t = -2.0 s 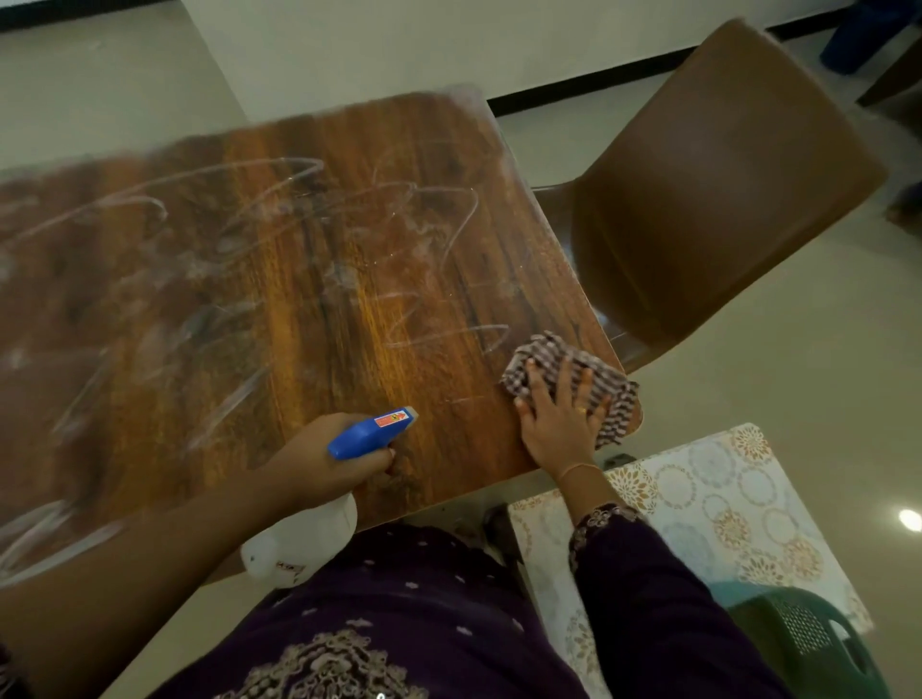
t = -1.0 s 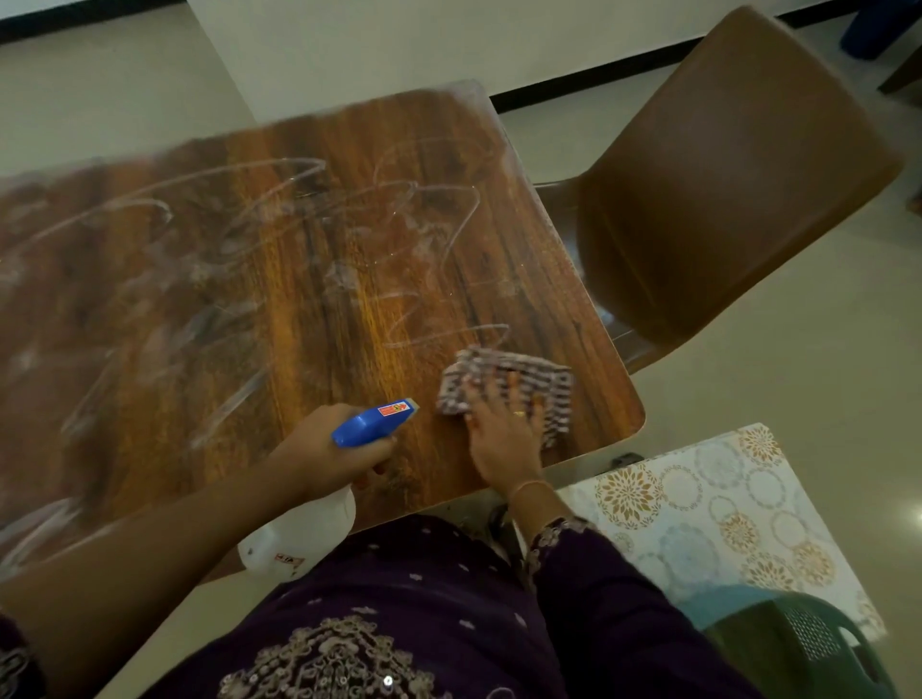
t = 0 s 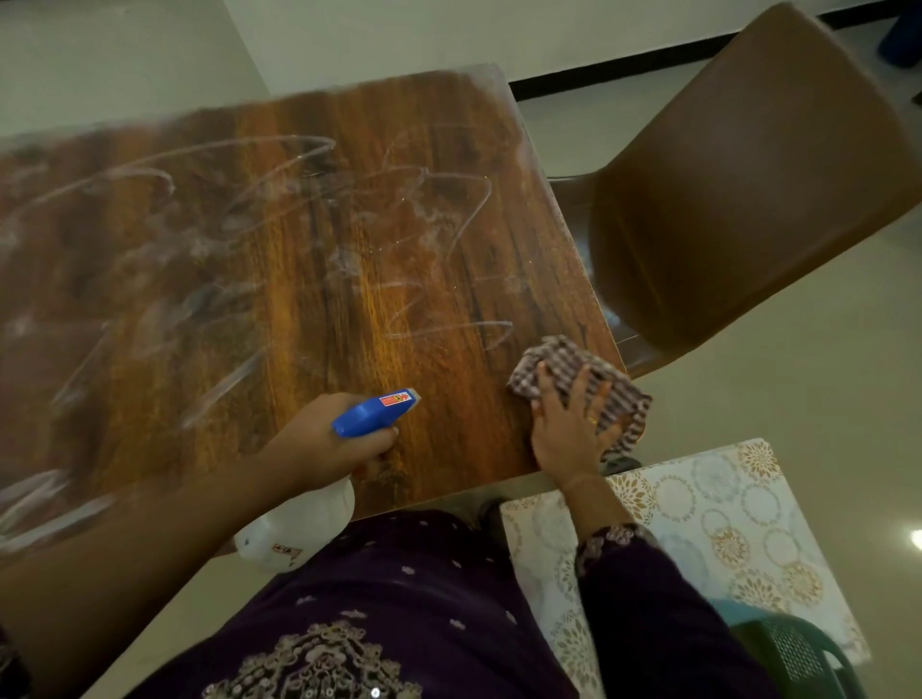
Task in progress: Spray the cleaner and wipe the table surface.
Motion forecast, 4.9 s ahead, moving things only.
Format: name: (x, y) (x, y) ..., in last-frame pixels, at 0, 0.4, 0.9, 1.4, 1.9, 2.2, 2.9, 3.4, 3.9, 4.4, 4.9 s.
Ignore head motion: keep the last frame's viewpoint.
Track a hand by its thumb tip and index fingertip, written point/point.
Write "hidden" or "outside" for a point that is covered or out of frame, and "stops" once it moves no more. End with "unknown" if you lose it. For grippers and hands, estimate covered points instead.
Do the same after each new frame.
white spray bottle with blue nozzle: (313, 502) (322, 496) (313, 499) (311, 511) (309, 521) (304, 532) (220, 566) (175, 574) (129, 587) (69, 616) (42, 629)
checkered cleaning cloth: (582, 389) (557, 399) (593, 364) (495, 351) (577, 328) (439, 363) (377, 384) (488, 408) (512, 427) (360, 446) (352, 439)
left hand: (400, 432)/(383, 443) (402, 419)/(382, 430) (389, 418)/(369, 434) (370, 417)/(361, 437) (360, 424)/(356, 444) (349, 430)/(347, 451) (273, 459)/(273, 481) (245, 466)/(240, 491) (210, 486)/(202, 510) (145, 523)/(155, 533) (108, 530)/(140, 538)
right hand: (537, 399)/(543, 365) (510, 411)/(518, 376) (551, 360)/(577, 331) (456, 360)/(469, 322) (539, 322)/(563, 297) (404, 384)/(404, 341) (343, 406)/(342, 360) (447, 414)/(478, 373) (473, 425)/(510, 388) (320, 464)/(341, 413) (303, 467)/(335, 426)

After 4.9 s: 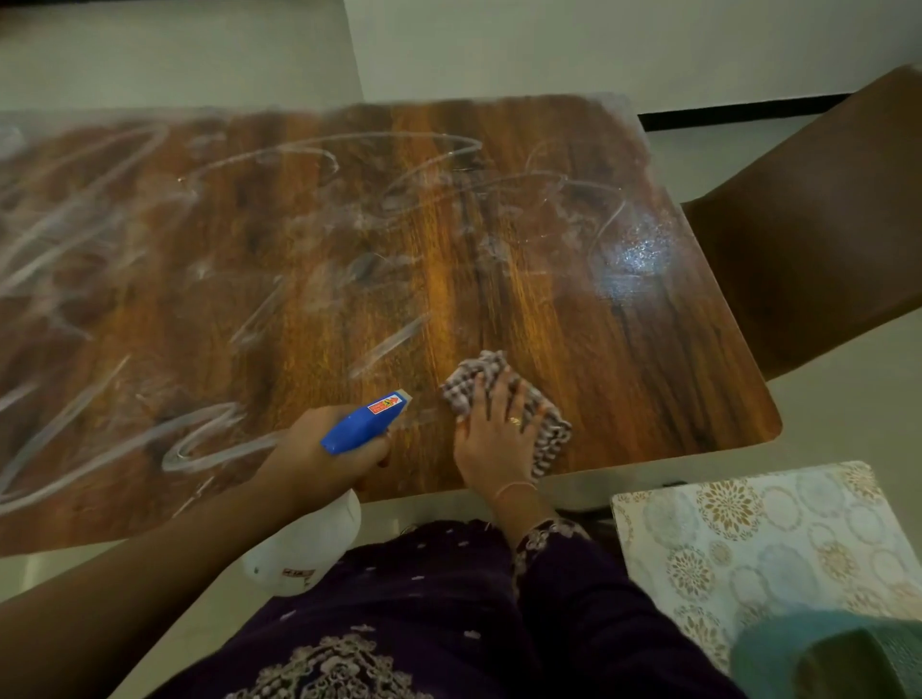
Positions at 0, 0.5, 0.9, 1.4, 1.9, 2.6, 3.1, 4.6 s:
white spray bottle with blue nozzle: (321, 516) (399, 462) (501, 405) (541, 379) (554, 353) (540, 359) (488, 395) (456, 390)
checkered cleaning cloth: (506, 406) (680, 399) (699, 391) (688, 367) (704, 352) (706, 344) (611, 303) (543, 323)
left hand: (388, 433)/(382, 453) (473, 394)/(458, 411) (547, 343)/(542, 361) (568, 317)/(573, 327) (563, 287)/(572, 298) (565, 300)/(556, 306) (495, 347)/(508, 348) (489, 328)/(470, 340)
right hand: (464, 427)/(483, 395) (636, 386)/(674, 365) (661, 386)/(690, 354) (653, 367)/(669, 332) (662, 347)/(687, 319) (665, 335)/(693, 312) (577, 311)/(578, 277) (512, 332)/(519, 294)

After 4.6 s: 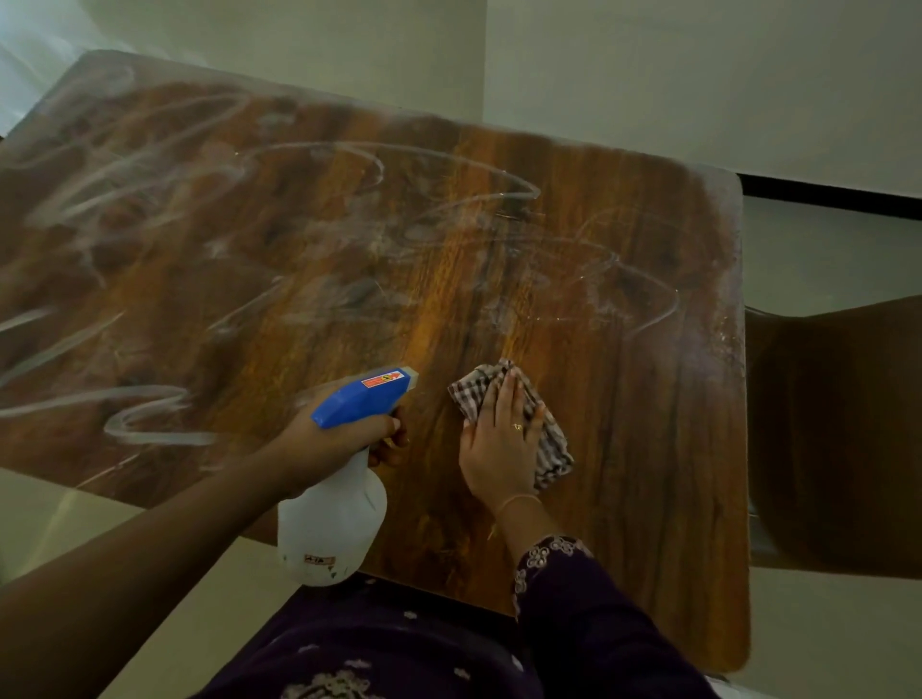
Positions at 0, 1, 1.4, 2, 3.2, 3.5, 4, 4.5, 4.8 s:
white spray bottle with blue nozzle: (343, 483) (212, 494) (345, 446) (510, 383) (528, 348) (524, 320) (521, 291) (487, 271) (504, 264)
checkered cleaning cloth: (511, 419) (572, 505) (593, 494) (681, 439) (679, 329) (692, 326) (688, 318) (645, 284) (646, 317)
left hand: (404, 430)/(397, 425) (289, 455)/(298, 456) (417, 398)/(421, 406) (574, 332)/(564, 346) (592, 302)/(572, 314) (587, 274)/(577, 285) (588, 258)/(574, 268) (543, 231)/(540, 242) (560, 226)/(559, 235)
right hand: (472, 417)/(501, 378) (532, 477)/(587, 467) (550, 470)/(601, 448) (640, 419)/(683, 406) (643, 321)/(664, 291) (650, 316)/(679, 287) (648, 303)/(683, 278) (604, 268)/(634, 244) (614, 306)/(638, 281)

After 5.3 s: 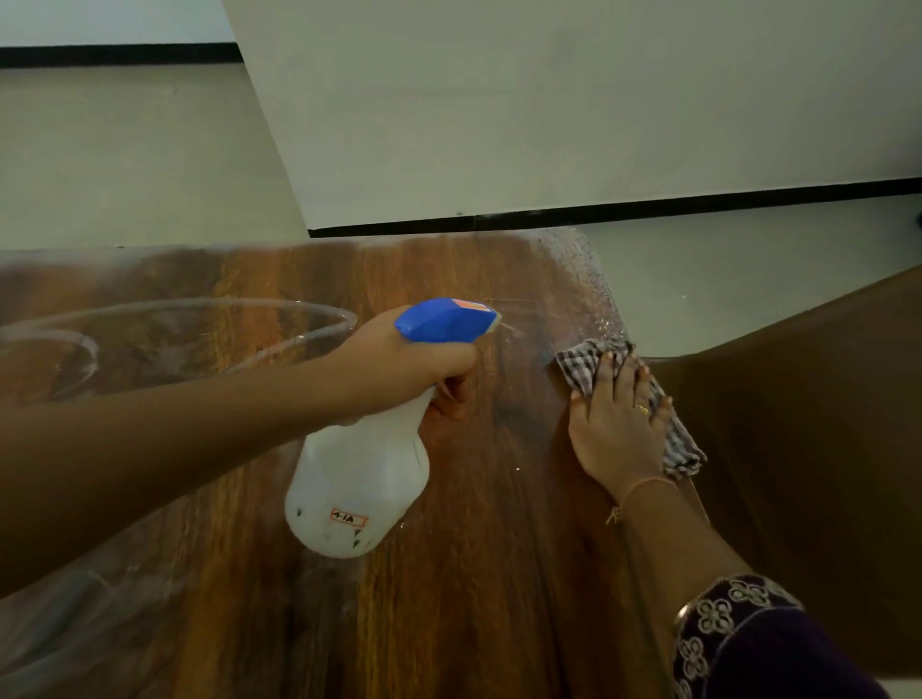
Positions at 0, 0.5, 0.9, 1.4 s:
white spray bottle with blue nozzle: (377, 440) (457, 373) (446, 358) (405, 340)
checkered cleaning cloth: (630, 404) (630, 405) (630, 404) (607, 326)
left hand: (479, 362)/(459, 375) (530, 288)/(525, 302) (511, 267)/(504, 290) (467, 247)/(464, 269)
right hand: (580, 390)/(613, 351) (576, 388)/(611, 348) (576, 386)/(610, 347) (556, 311)/(585, 282)

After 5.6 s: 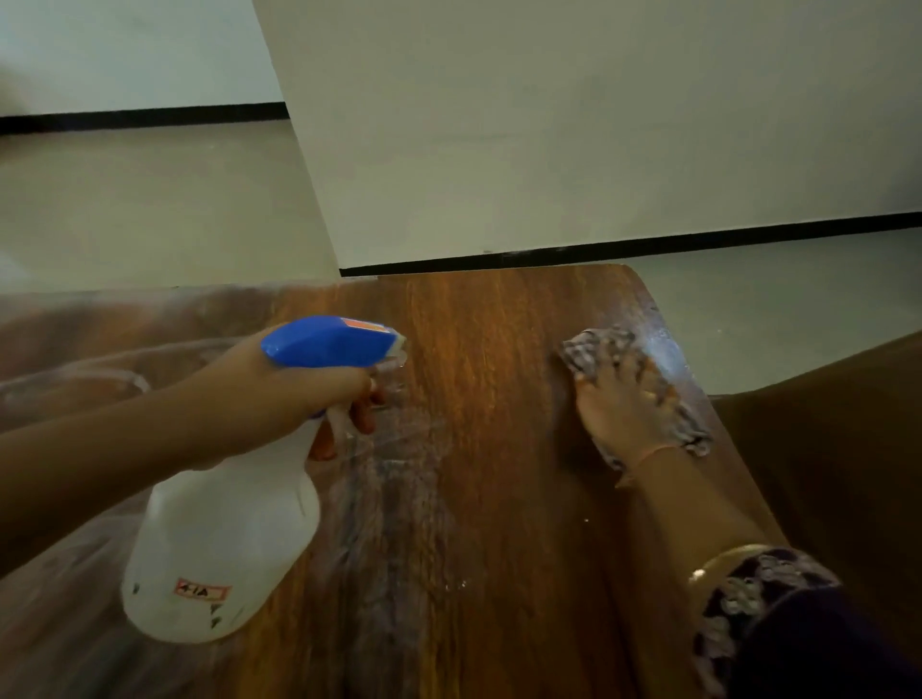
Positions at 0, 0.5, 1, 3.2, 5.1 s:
white spray bottle with blue nozzle: hidden hidden (227, 655) outside (66, 547)
checkered cleaning cloth: (632, 392) (624, 443) (576, 505) (536, 562) (533, 404)
right hand: (583, 370)/(601, 334) (565, 445)/(571, 391) (522, 494)/(530, 437) (496, 551)/(529, 488) (495, 388)/(522, 355)

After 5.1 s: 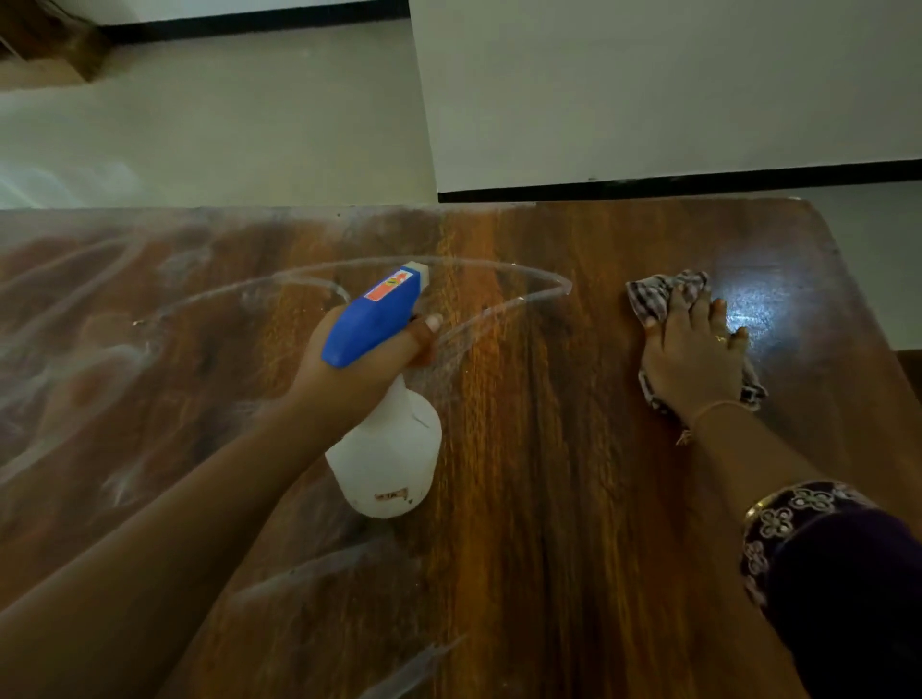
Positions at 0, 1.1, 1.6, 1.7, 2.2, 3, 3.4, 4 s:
white spray bottle with blue nozzle: (383, 411) (360, 412) (347, 407) (333, 410) (303, 382) (288, 364) (292, 367) (244, 404)
checkered cleaning cloth: (693, 340) (674, 316) (662, 308) (636, 301) (566, 303) (543, 236) (421, 262) (410, 311)
left hand: (449, 318)/(431, 329) (411, 319)/(404, 344) (417, 307)/(404, 338) (405, 319)/(402, 337) (367, 286)/(370, 296) (351, 274)/(344, 293) (349, 282)/(354, 299) (303, 303)/(303, 313)
right hand: (656, 321)/(684, 291) (634, 299)/(669, 271) (623, 289)/(657, 263) (598, 281)/(633, 253) (537, 294)/(551, 255) (510, 221)/(536, 184) (384, 265)/(376, 227) (386, 332)/(369, 290)

